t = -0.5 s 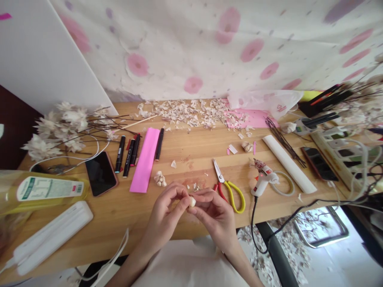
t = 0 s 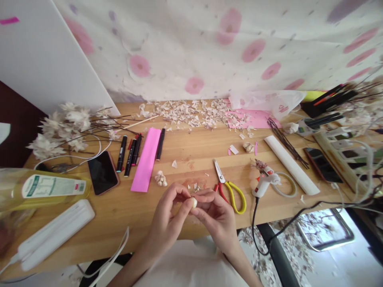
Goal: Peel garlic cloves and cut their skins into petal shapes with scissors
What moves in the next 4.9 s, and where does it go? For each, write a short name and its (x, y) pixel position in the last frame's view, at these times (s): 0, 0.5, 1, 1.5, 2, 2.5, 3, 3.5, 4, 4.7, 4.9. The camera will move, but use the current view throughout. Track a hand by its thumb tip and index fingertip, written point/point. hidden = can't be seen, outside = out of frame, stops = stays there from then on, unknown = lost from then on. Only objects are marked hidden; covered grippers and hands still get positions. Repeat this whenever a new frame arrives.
single garlic clove: (193, 203) (198, 198) (195, 201) (193, 205) (195, 206) (198, 208) (198, 208) (198, 210) (198, 212) (195, 212) (193, 211)
left hand: (190, 196)/(189, 202) (182, 194)/(176, 200) (196, 208)/(200, 191) (188, 207)/(200, 196) (189, 209)/(200, 201) (188, 209)/(201, 202) (190, 209)/(202, 202) (189, 211)/(202, 205) (190, 213)/(200, 206) (192, 216)/(196, 205) (190, 215)/(194, 204)
right hand: (193, 210)/(197, 202) (199, 202)/(200, 192) (195, 205)/(195, 195) (194, 205)/(193, 198) (198, 206)/(195, 204) (200, 206)/(200, 205) (201, 206)/(199, 205) (202, 208)/(198, 207) (201, 210)/(196, 208) (201, 209)/(192, 207) (199, 211)/(191, 208)

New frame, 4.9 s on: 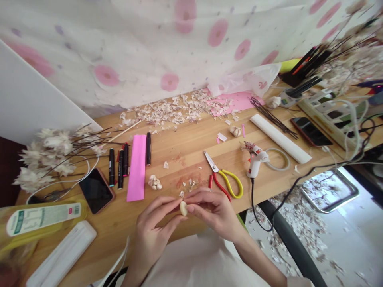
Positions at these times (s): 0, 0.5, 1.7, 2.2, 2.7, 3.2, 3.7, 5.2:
single garlic clove: (183, 208) (183, 205) (179, 203) (176, 202) (169, 199) (180, 197) (179, 197) (176, 198)
left hand: (182, 212)/(184, 201) (180, 210)/(182, 200) (178, 209)/(182, 197) (172, 203)/(180, 194) (165, 196)/(174, 186) (173, 205)/(182, 185) (176, 200)/(174, 181) (173, 199)/(171, 194)
right hand: (186, 206)/(181, 205) (190, 207)/(178, 204) (189, 203)/(182, 205) (186, 203)/(182, 206) (187, 193)/(189, 199) (188, 199)/(184, 193) (190, 198)/(182, 194) (188, 201)/(182, 200)

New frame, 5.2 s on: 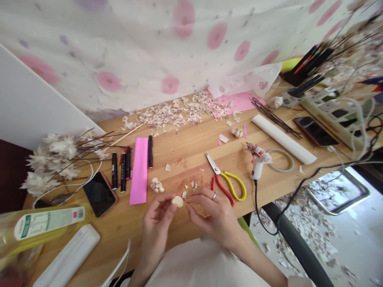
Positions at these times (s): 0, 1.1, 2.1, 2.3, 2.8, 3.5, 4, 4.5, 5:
left hand: (175, 203)/(173, 197) (178, 204)/(179, 194) (178, 203)/(178, 194) (178, 204)/(179, 196) (180, 204)/(179, 197) (185, 204)/(185, 199) (186, 206)/(185, 202) (185, 205)/(183, 201) (182, 205)/(183, 201)
right hand: (190, 204)/(184, 203) (191, 202)/(186, 208) (192, 196)/(184, 192) (187, 200)/(179, 197) (187, 199)/(178, 201) (189, 199)/(181, 200) (190, 199)/(184, 203) (188, 199)/(182, 203) (188, 200)/(180, 202)

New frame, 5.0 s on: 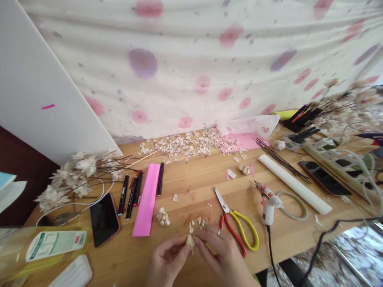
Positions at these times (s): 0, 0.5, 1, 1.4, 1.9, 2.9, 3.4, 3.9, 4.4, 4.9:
single garlic clove: (190, 242) (191, 242) (192, 241) (192, 241) (192, 239) (193, 243) (196, 248) (196, 248) (194, 246) (193, 245)
left hand: (192, 245)/(191, 239) (192, 245)/(191, 242) (193, 245)/(194, 242) (195, 243)/(195, 242) (191, 246)/(193, 242) (189, 247)/(195, 246) (190, 254)/(198, 254) (190, 254)/(197, 253) (188, 251)/(196, 252) (188, 250)/(194, 251)
right hand: (197, 239)/(189, 240) (197, 240)/(189, 240) (197, 242)/(192, 240) (199, 241)/(191, 238) (197, 245)/(191, 236) (203, 246)/(192, 238) (202, 252)/(193, 244) (204, 247)/(193, 244) (202, 246)/(194, 246) (196, 245)/(190, 243)

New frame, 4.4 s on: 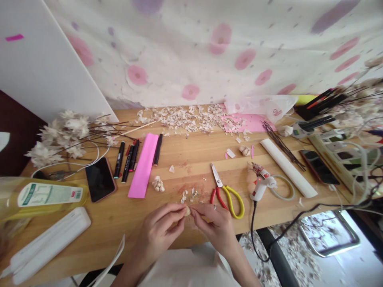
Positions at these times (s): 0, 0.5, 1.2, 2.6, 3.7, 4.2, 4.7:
right hand: (195, 211)/(187, 211) (189, 210)/(184, 208) (193, 214)/(185, 210) (195, 217)/(197, 224) (193, 214)/(199, 225) (193, 214)/(195, 224) (193, 212)/(194, 225)

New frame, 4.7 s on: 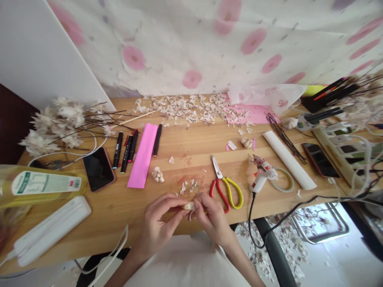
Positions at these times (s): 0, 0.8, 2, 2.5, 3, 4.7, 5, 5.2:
single garlic clove: (189, 206) (166, 194) (164, 192) (165, 176) (165, 162) (275, 152) stops
cluster of garlic cloves: (157, 175) (157, 175) (157, 175) (157, 175) (156, 176) (269, 144) stops
large piece of garlic skin: hidden (200, 196) (201, 187) hidden hidden hidden hidden hidden
left hand: (185, 209)/(190, 206) (166, 197)/(165, 193) (162, 185)/(168, 171) (190, 194)/(189, 171) (156, 179)/(153, 171) (274, 145)/(271, 139) (254, 141)/(252, 135) (249, 145)/(251, 142)
right hand: (193, 202)/(194, 214) (206, 190)/(199, 202) (201, 188)/(204, 199) unknown

